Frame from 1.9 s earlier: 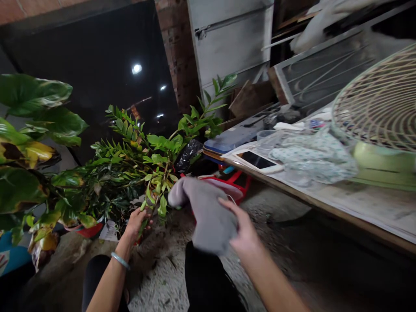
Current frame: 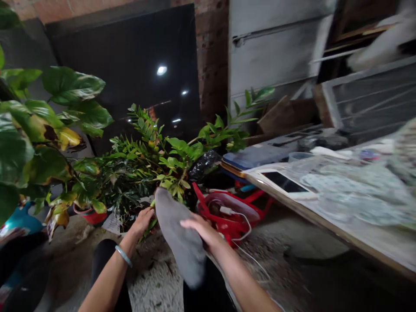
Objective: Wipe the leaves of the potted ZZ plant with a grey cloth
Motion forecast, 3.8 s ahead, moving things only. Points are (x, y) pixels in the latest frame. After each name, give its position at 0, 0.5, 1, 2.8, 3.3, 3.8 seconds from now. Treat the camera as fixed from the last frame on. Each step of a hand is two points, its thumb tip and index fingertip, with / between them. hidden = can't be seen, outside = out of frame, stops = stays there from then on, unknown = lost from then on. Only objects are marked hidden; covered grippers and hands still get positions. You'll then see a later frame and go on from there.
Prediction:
grey cloth: (181, 237) (178, 237) (207, 228) (117, 237) (118, 226) (104, 222)
right hand: (187, 221)/(189, 213) (180, 228)/(180, 221) (202, 228)/(199, 226) (120, 217)/(123, 218) (120, 214)/(124, 213) (104, 215)/(108, 212)

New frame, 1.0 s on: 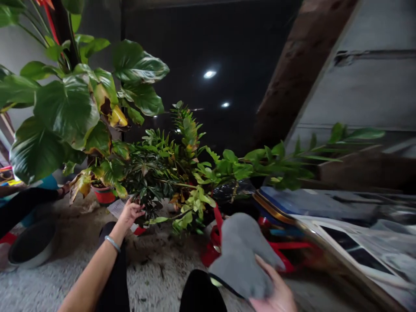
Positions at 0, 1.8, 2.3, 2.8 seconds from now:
grey cloth: (242, 257) (141, 225) (143, 215) (130, 206)
left hand: (139, 208)/(136, 200) (136, 205)/(135, 205) (137, 204)/(134, 205) (129, 208)/(127, 202)
right hand: (237, 254)/(230, 250) (149, 207)/(150, 210) (148, 204)/(150, 205) (133, 200)/(135, 197)

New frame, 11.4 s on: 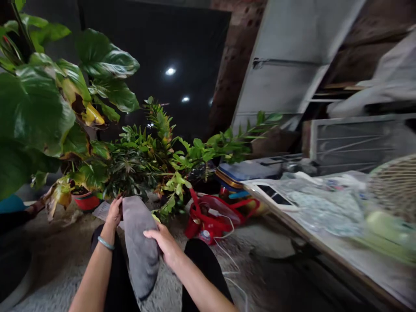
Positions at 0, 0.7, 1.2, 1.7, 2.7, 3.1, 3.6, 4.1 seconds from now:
grey cloth: (140, 245) (226, 186) (229, 183) (242, 196) (233, 236) (217, 240) (188, 234) hidden
left hand: (124, 196)/(124, 196) (160, 185)/(166, 189) (175, 191)/(170, 184) (180, 195)/(177, 186) (173, 201)/(171, 191) (172, 204)/(168, 192) stops
right hand: (146, 235)/(143, 225) (227, 192)/(230, 191) (229, 186)/(233, 187) (244, 197)/(248, 197) (233, 218)/(232, 208) (222, 222)/(221, 211) (190, 217)/(194, 213) unknown

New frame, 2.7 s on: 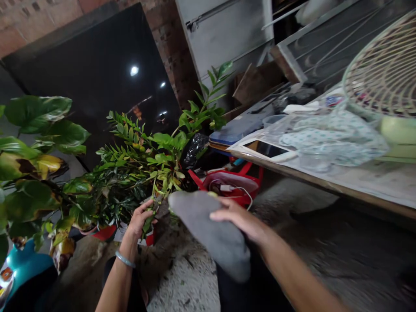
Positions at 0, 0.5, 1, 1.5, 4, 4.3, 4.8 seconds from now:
grey cloth: (212, 232) (198, 245) (180, 243) hidden hidden (121, 248) (112, 263)
left hand: (155, 213)/(155, 202) (155, 216)/(153, 203) (155, 217)/(154, 204) (156, 218)/(154, 205) (118, 230)/(120, 235) stops
right hand: (206, 212)/(204, 199) (198, 221)/(195, 208) (177, 223)/(180, 217) unknown

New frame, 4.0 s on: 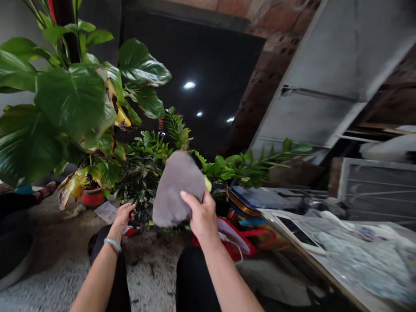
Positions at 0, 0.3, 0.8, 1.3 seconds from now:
grey cloth: hidden (154, 224) (144, 232) (139, 210)

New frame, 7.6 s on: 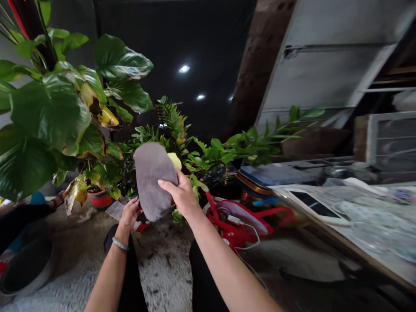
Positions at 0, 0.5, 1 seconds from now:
grey cloth: (155, 180) (157, 182) (150, 189)
right hand: (158, 181)/(157, 172) (159, 181)/(158, 172) (154, 189)/(153, 179)

